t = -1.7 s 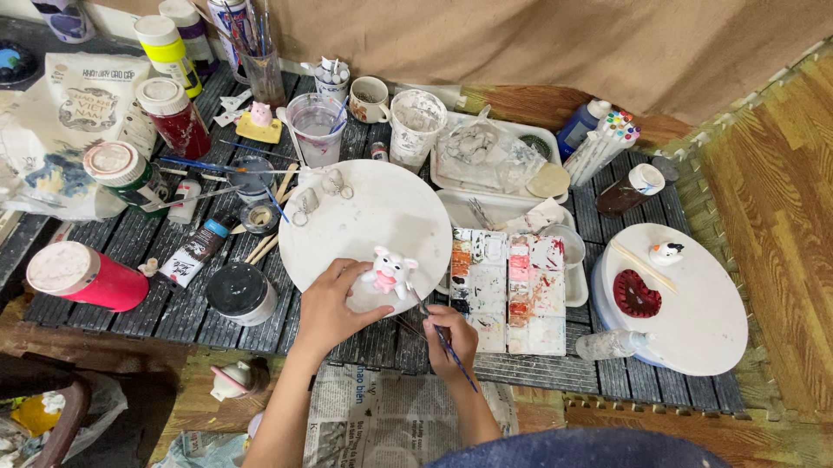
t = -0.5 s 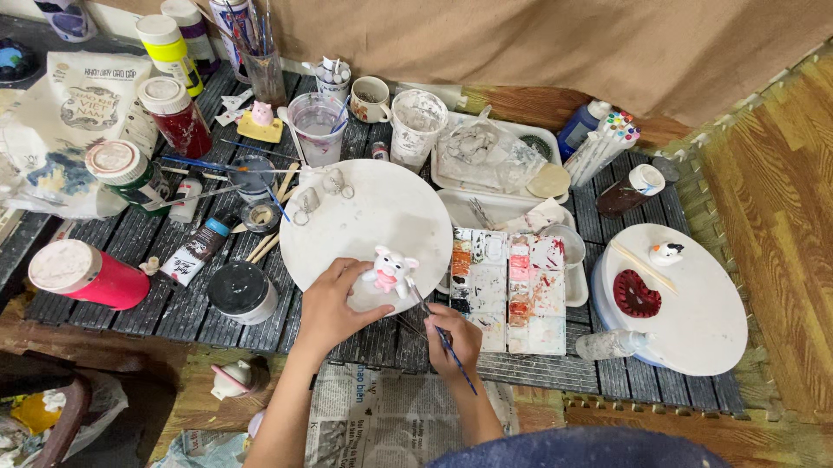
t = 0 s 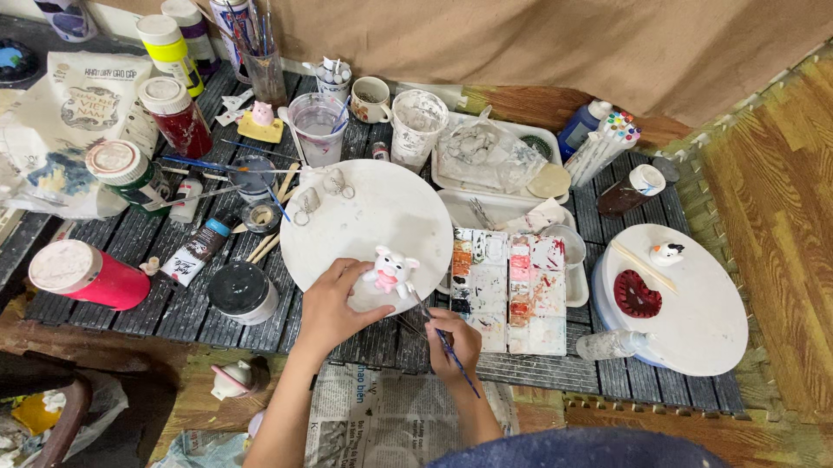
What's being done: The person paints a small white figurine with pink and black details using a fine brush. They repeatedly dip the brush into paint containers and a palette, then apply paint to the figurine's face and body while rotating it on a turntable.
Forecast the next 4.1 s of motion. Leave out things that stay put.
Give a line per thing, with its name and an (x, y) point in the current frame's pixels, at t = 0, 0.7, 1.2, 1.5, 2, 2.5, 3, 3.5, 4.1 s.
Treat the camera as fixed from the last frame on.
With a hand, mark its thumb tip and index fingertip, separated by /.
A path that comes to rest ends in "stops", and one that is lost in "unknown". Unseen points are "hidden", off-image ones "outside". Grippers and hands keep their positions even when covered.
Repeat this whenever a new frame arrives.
blue-handled paintbrush: (445, 343) (447, 329) (460, 334) (476, 336) (425, 298) (430, 289) (430, 299) (445, 305) (437, 307)
white figurine with pink bow: (389, 272) (389, 272) (390, 270) (360, 270) (346, 270) (346, 270) (346, 270) (347, 272) (362, 276)
left hand: (391, 308)/(372, 266) (391, 307)/(372, 266) (390, 307)/(372, 265) (365, 307)/(345, 256) (362, 299)/(334, 246) (358, 296)/(335, 249) (358, 296)/(335, 250) (358, 300)/(335, 251) (378, 307)/(335, 263)
right hand: (428, 321)/(436, 323) (431, 312)/(438, 310) (445, 320)/(452, 317) (460, 323)/(460, 319) (409, 288)/(408, 283) (417, 283)/(414, 277) (415, 291)/(412, 289) (434, 300)/(427, 298) (428, 303)/(425, 302)

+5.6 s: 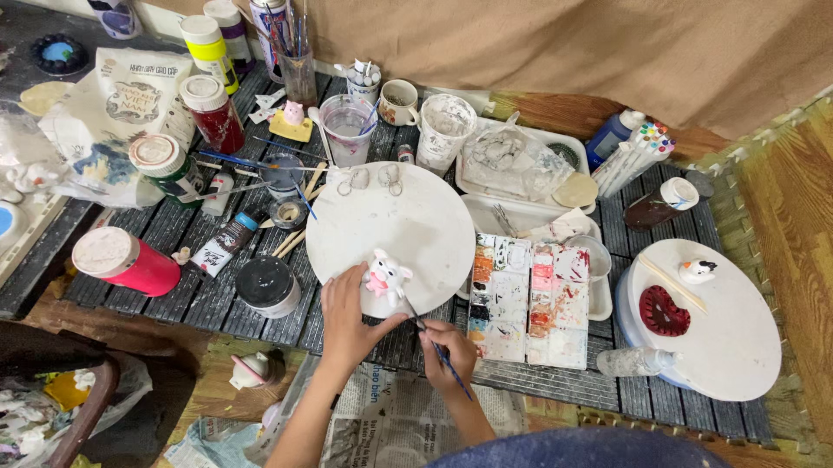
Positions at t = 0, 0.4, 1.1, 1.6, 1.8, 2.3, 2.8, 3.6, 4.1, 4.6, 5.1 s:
blue-handled paintbrush: (436, 347) (437, 344) (472, 340) (471, 337) (471, 328) (471, 324) (470, 328) (484, 323) (478, 321) (484, 315) (513, 312)
white figurine with pink bow: (385, 276) (385, 276) (413, 280) (425, 272) (430, 268) (438, 260) stops
left hand: (404, 316)/(362, 265) (403, 316)/(363, 267) (408, 335)/(398, 314) (402, 341)/(399, 316) (400, 340)/(396, 311) (412, 348)/(415, 309) stops
right hand: (420, 330)/(430, 335) (425, 330)/(433, 333) (456, 328)/(458, 329) (455, 323)/(454, 319) (455, 317)/(455, 310) (455, 311)/(451, 302) (456, 313)/(451, 305) (473, 312)/(470, 304) (465, 305)/(464, 298) (472, 304)/(469, 298) (500, 303)/(494, 301)

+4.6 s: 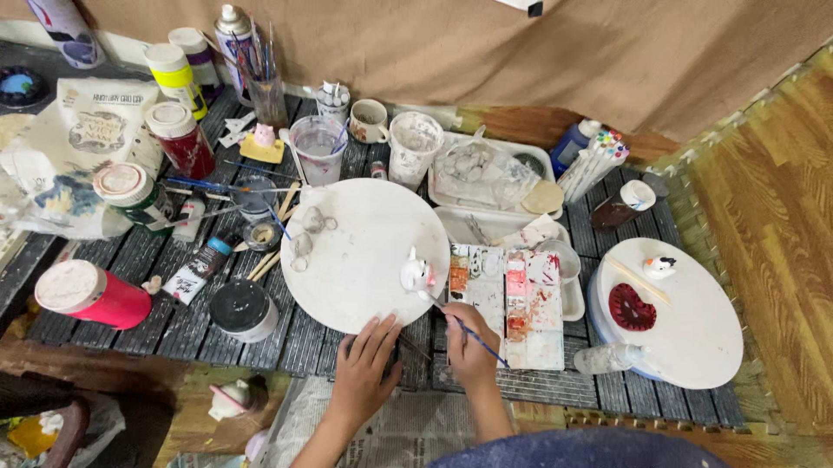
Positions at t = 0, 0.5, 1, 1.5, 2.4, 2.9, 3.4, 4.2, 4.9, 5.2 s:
blue-handled paintbrush: (465, 326) (493, 322) (478, 317) (470, 320) (471, 336) (468, 344) (473, 332) (488, 337) (485, 330) (481, 323)
right hand: (453, 317)/(450, 311) (480, 313)/(474, 312) (465, 305)/(462, 302) (455, 308)/(453, 305) (459, 318)/(450, 314) (456, 327)/(447, 322) (459, 319)/(450, 313) (475, 322)/(468, 319) (471, 317)/(459, 316) (471, 310)/(459, 309)

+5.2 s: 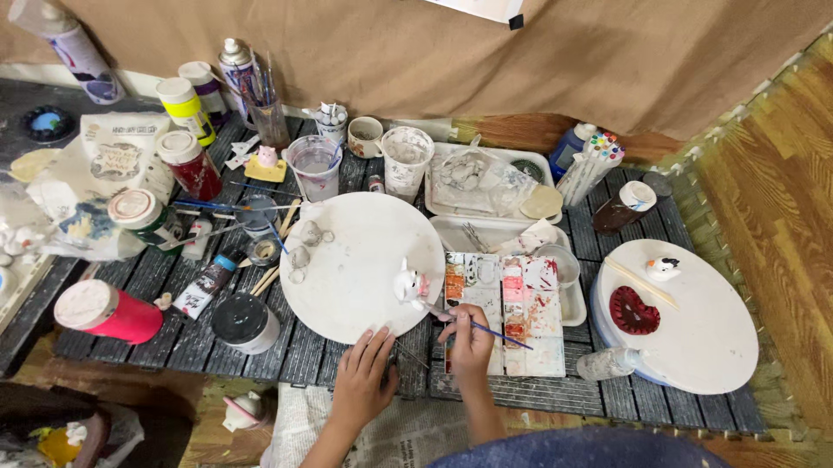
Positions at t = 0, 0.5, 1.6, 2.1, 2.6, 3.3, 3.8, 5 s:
blue-handled paintbrush: (474, 325) (469, 331) (488, 358) (471, 364) (464, 348) (429, 315) (433, 315) (413, 309)
white figurine with pink bow: (410, 285) (410, 285) (365, 304) (346, 302) (341, 305) (353, 307) stops
left hand: (389, 370)/(388, 336) (391, 365)/(390, 333) (339, 349)/(318, 319) (360, 354)/(311, 319) (378, 337)/(312, 295) (366, 344)/(314, 306) stops
right hand: (463, 313)/(452, 312) (456, 317)/(447, 316) (480, 348)/(472, 346) (459, 354)/(454, 351) (450, 340)/(444, 339) (416, 310)/(411, 307) (420, 309)/(416, 310) (386, 299)/(395, 295)

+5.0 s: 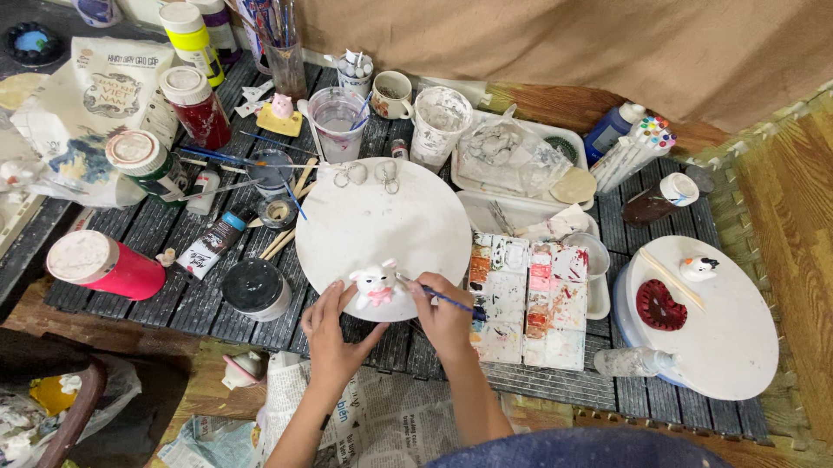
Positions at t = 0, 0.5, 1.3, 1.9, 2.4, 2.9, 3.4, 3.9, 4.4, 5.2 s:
blue-handled paintbrush: (440, 295) (435, 323) (453, 286) (456, 284) (465, 276) (419, 238) (434, 224) (440, 227) (440, 229) (456, 241)
left hand: (384, 325)/(340, 283) (384, 327)/(340, 283) (383, 326)/(345, 284) (382, 326)/(349, 287) (377, 328)/(359, 293) stops
right hand: (411, 282)/(422, 278) (402, 295)/(409, 299) (442, 277)/(436, 280) (446, 276)/(439, 278) (449, 267)/(442, 272) (395, 244)/(394, 251) (412, 228)/(412, 237) (419, 234)/(418, 242) (419, 237)/(418, 243) (436, 242)/(434, 242)

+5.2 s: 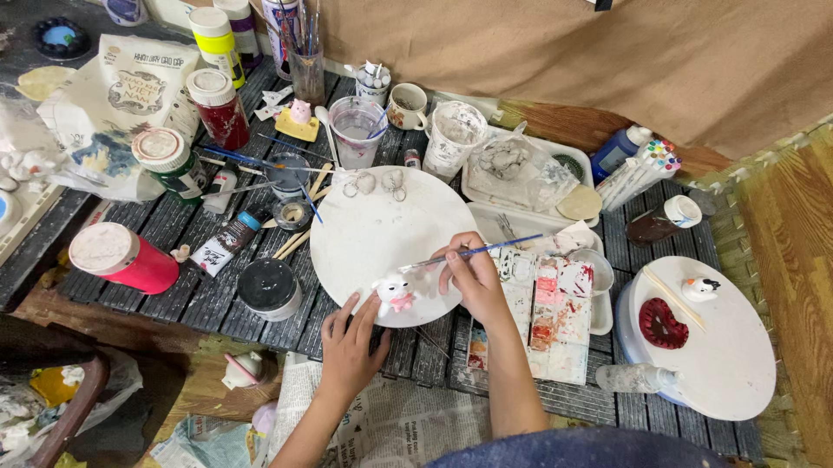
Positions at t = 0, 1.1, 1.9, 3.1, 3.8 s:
blue-handled paintbrush: (471, 252) (460, 274) (463, 251) (470, 249) (463, 251)
right hand: (452, 252)/(450, 253) (450, 267)/(442, 273) (451, 249)/(445, 258) (463, 243)/(455, 252) (454, 248)/(447, 257)

